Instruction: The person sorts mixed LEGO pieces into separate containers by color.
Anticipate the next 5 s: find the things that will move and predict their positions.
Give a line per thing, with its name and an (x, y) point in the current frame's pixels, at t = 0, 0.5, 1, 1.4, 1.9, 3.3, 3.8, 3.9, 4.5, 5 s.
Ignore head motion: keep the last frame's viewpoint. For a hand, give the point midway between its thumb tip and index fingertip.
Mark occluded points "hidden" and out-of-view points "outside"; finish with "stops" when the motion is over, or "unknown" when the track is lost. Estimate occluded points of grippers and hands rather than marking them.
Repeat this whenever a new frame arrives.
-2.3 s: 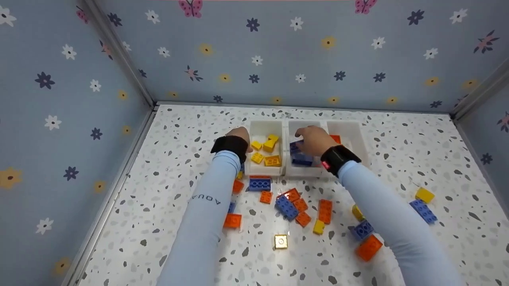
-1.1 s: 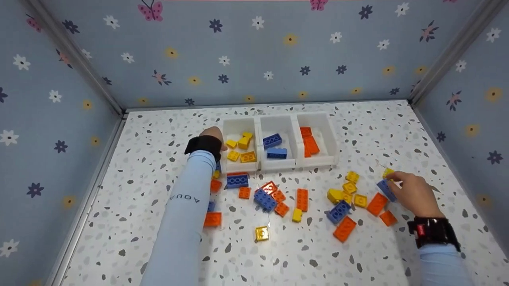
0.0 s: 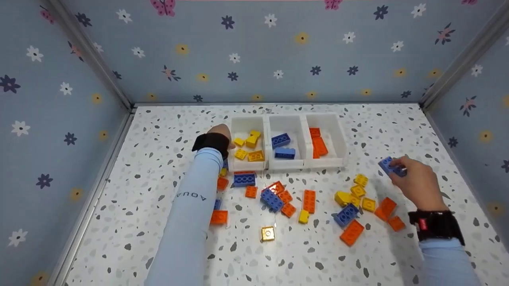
blue 2x4 LEGO brick: (391, 167) (327, 126) (286, 125) (275, 127) (275, 131) stops
blue 2x4 LEGO brick: (272, 200) (272, 200) (272, 200) (272, 200) (272, 200) (269, 198) (265, 198) (265, 199) (292, 141) hidden
right hand: (382, 166) (320, 127) (281, 122) (273, 123) (273, 124) (264, 195) (264, 193) (263, 192) (286, 138) (282, 134)

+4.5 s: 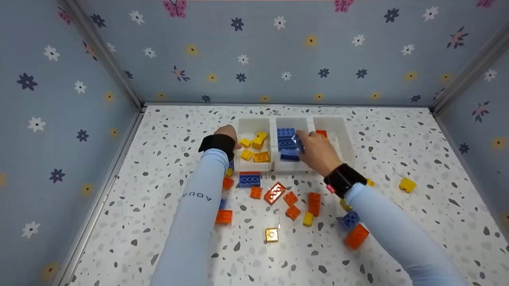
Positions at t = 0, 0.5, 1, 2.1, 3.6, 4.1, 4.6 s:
blue 2x4 LEGO brick: (250, 181) (250, 181) (250, 181) (250, 181) (284, 150) (285, 145) (292, 145)
right hand: (292, 140) (288, 135) (289, 136) (264, 166) (281, 153) (284, 143) (322, 124)

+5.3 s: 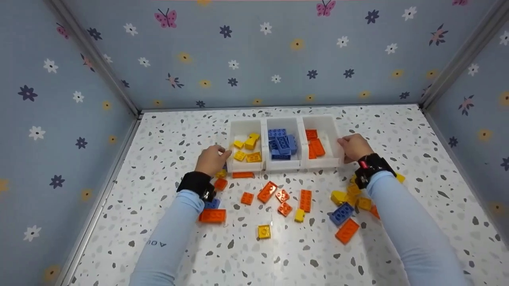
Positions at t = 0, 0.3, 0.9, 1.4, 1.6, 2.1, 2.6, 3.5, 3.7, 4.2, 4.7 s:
small orange square LEGO brick: (220, 184) (220, 184) (225, 188) (279, 163) (309, 149) (321, 152) (332, 155) stops
orange 2x4 LEGO brick: (267, 191) (267, 191) (267, 191) (267, 191) (267, 191) (267, 191) (267, 191) (272, 193) (272, 193) (279, 179) (323, 146)
left hand: (223, 148) (219, 169) (222, 186) (275, 163) (304, 151) (323, 148) (292, 164) (264, 189) (264, 191) (272, 178) (313, 146)

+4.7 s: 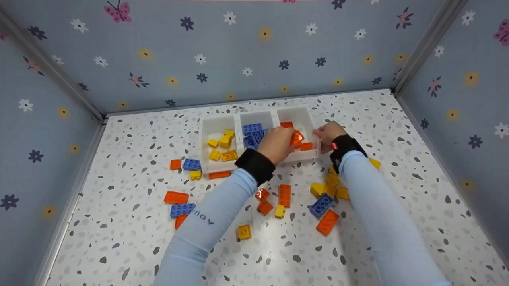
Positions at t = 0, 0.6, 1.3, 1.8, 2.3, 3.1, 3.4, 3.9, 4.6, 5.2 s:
orange 2x4 LEGO brick: (297, 138) (307, 145) (299, 147) stops
small orange square LEGO brick: (224, 200) (224, 200) (224, 200) (226, 202) (232, 207) (281, 152) (284, 148) (288, 142) (292, 135) (292, 135)
left hand: (287, 139) (296, 136) (239, 170) (224, 200) (226, 204) (276, 154) (294, 135) (292, 133) (202, 175) (174, 190)

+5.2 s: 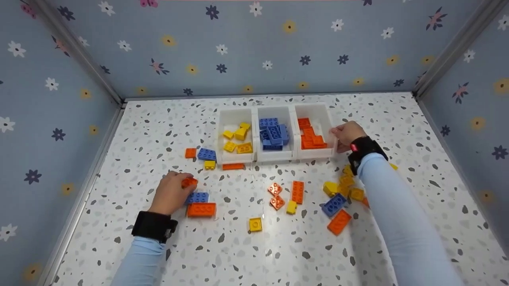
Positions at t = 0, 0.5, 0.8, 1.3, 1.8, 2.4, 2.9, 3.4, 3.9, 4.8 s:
orange 2x4 LEGO brick: (189, 183) (187, 180) (180, 176) (180, 174) (212, 146) (313, 132) (310, 131) stops
left hand: (189, 178) (186, 175) (178, 170) (176, 168) (211, 139) (309, 126) (305, 129) (255, 145) (203, 192) (205, 202)

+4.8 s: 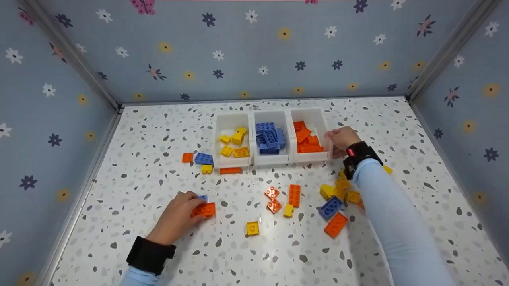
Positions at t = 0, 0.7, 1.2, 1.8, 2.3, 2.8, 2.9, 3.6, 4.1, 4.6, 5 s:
orange 2x4 LEGO brick: (204, 210) (262, 170) (317, 142) (315, 143) (311, 144) stops
orange 2x4 LEGO brick: hidden hidden (206, 211) (206, 211) (206, 211) (206, 211) (204, 210) (203, 211) (203, 209) (233, 188) (302, 135)
left hand: (202, 206) (259, 169) (307, 139) (307, 141) (261, 158) (206, 199) (203, 206) (199, 211) (199, 209) (231, 187) (286, 141)

